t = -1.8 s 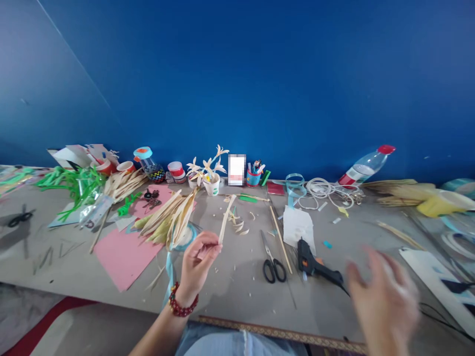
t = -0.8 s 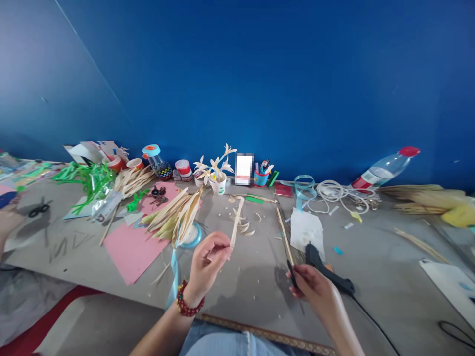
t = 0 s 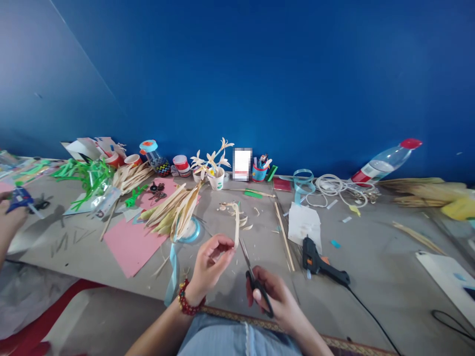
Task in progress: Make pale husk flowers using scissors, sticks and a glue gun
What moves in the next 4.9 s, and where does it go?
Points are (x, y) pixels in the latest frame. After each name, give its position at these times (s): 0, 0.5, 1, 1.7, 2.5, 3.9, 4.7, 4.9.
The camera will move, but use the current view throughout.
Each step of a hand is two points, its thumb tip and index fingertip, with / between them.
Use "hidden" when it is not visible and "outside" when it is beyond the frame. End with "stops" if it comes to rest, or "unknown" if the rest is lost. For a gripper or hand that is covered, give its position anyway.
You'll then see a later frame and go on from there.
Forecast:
black-handled scissors: (252, 277) (243, 273) (242, 272) (240, 273) (236, 268) (269, 253) (255, 277) (253, 275)
pale husk strip: (237, 226) (235, 228) (235, 226) (233, 227) (229, 229) (242, 254) (241, 249) (240, 248)
left hand: (233, 249)/(233, 247) (232, 253)/(232, 249) (231, 253)/(231, 248) (229, 253)/(230, 249) (222, 253)/(224, 246) (239, 257)/(238, 254) (243, 255)/(242, 262) (243, 253)/(242, 261)
right hand: (253, 291)/(252, 293) (242, 280)/(244, 287) (239, 277)/(242, 287) (237, 278)/(243, 290) (236, 274)/(245, 287) (250, 259)/(253, 255) (251, 286)/(261, 287) (251, 285)/(259, 286)

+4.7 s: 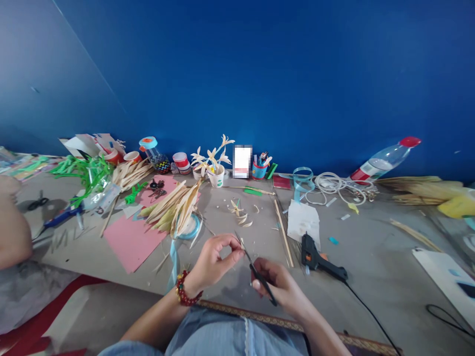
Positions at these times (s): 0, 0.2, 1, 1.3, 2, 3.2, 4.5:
black-handled scissors: (255, 271) (253, 269) (248, 269) (248, 263) (273, 251) (271, 254) (258, 261)
pale husk strip: (241, 244) (240, 244) (234, 248) (232, 256) (245, 258) (244, 256) (244, 245)
left hand: (243, 250)/(242, 257) (242, 248)/(242, 256) (235, 252)/(232, 259) (232, 251)/(231, 259) (242, 252)/(243, 261) (243, 253)/(241, 257) (240, 248)/(238, 252)
right hand: (251, 281)/(260, 281) (250, 279)/(259, 281) (244, 281)/(260, 282) (244, 272)/(257, 279) (251, 259)/(255, 256) (250, 260)/(253, 257) (268, 269)/(264, 256)

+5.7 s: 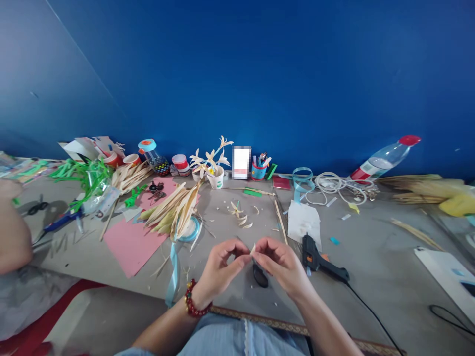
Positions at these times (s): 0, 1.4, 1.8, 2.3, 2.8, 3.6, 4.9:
wooden stick: (282, 226) (284, 235) (263, 243) (252, 259) (253, 260) (286, 249) (289, 269)
left hand: (249, 256)/(248, 260) (246, 252)/(244, 259) (245, 251)/(243, 258) (244, 258)/(246, 265) (243, 261)/(246, 263) (238, 254)/(235, 261) (237, 257)/(235, 264)
right hand: (253, 250)/(256, 257) (282, 219)/(283, 222) (266, 244)/(263, 246) (250, 255)/(252, 273) (250, 256)/(254, 279) (280, 237)/(273, 254) (280, 253)/(285, 278)

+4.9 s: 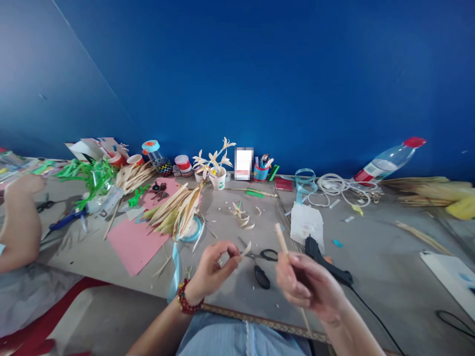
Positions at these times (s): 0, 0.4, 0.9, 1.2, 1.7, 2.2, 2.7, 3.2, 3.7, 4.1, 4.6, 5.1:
wooden stick: (292, 269) (260, 261) (266, 268) (270, 260) (263, 273) (273, 268) (259, 274) (271, 285) (256, 267) (256, 269) (286, 252) (273, 247)
pale husk strip: (246, 249) (253, 252) (253, 263) (253, 255) (252, 266) (248, 254) (247, 264) (256, 271) (253, 255) (248, 258) (251, 252) (253, 250)
left hand: (239, 257)/(237, 264) (248, 259)/(246, 264) (245, 266)/(246, 270) (246, 260)/(243, 265) (245, 269)/(247, 274) (241, 258)/(241, 263) (243, 270)/(247, 273) (245, 270)/(245, 274) (243, 264)/(242, 267) (242, 265)/(245, 269) (244, 255)/(240, 263) (246, 251)/(246, 257)
right hand: (282, 253)/(288, 278) (251, 259)/(253, 275) (262, 258)/(271, 283) (269, 248)/(264, 268) (255, 261)/(264, 290) (267, 251)/(266, 276) (250, 261)/(263, 297) (269, 268)/(290, 308) (245, 264)/(253, 282) (248, 261)/(262, 289) (280, 238)/(275, 248) (260, 240)/(262, 244)

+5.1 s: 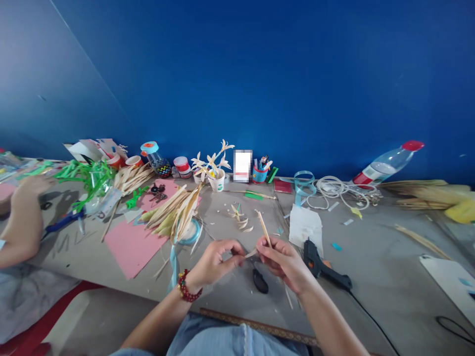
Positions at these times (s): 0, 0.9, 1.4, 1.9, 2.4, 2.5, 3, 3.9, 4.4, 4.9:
wooden stick: (272, 251) (344, 248) (351, 248) (300, 254) (303, 250) (296, 250) (280, 253) (289, 241) (287, 252) (287, 252)
pale husk strip: (251, 254) (247, 229) (248, 229) (248, 229) (248, 229) (248, 229) (248, 229) hidden hidden hidden
curved pale husk strip: (197, 237) (197, 237) (197, 237) (196, 230) (210, 220) (227, 227) (262, 247) (245, 230) (239, 224) (231, 228)
left hand: (244, 255)/(244, 261) (250, 234)/(248, 238) (238, 234)/(240, 236) (193, 240)/(193, 240) (204, 245)/(203, 246) (217, 250)/(216, 252) (251, 262)/(253, 273) (244, 248)/(241, 252) (240, 246)/(236, 253) (231, 246)/(228, 256)
right hand: (259, 244)/(260, 249) (279, 233)/(275, 239) (280, 232)/(275, 238) (274, 237)/(268, 243) (284, 234)/(283, 215) (281, 233)/(278, 215) (258, 248)/(260, 254) (288, 241)/(279, 232) (267, 275)/(266, 266) (254, 278)/(258, 281)

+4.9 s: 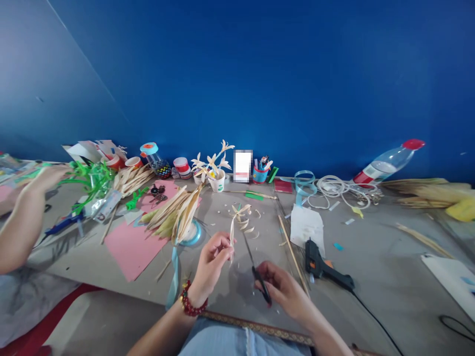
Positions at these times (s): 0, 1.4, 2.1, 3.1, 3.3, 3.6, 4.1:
black-handled scissors: (256, 272) (241, 275) (231, 273) (242, 278) (247, 280) stops
curved pale husk strip: (232, 229) (229, 236) (218, 236) (232, 254) (238, 254) (240, 255) (241, 257)
left hand: (232, 248)/(230, 258) (229, 254)/(228, 262) (218, 255)/(215, 261) (233, 253)/(230, 262) (238, 253)/(236, 263) (242, 255)/(237, 266) (243, 257)/(240, 266)
right hand: (257, 280)/(260, 283) (241, 280)/(246, 286) (230, 276)/(238, 284) (241, 286)/(247, 289) (248, 286)/(252, 291) stops

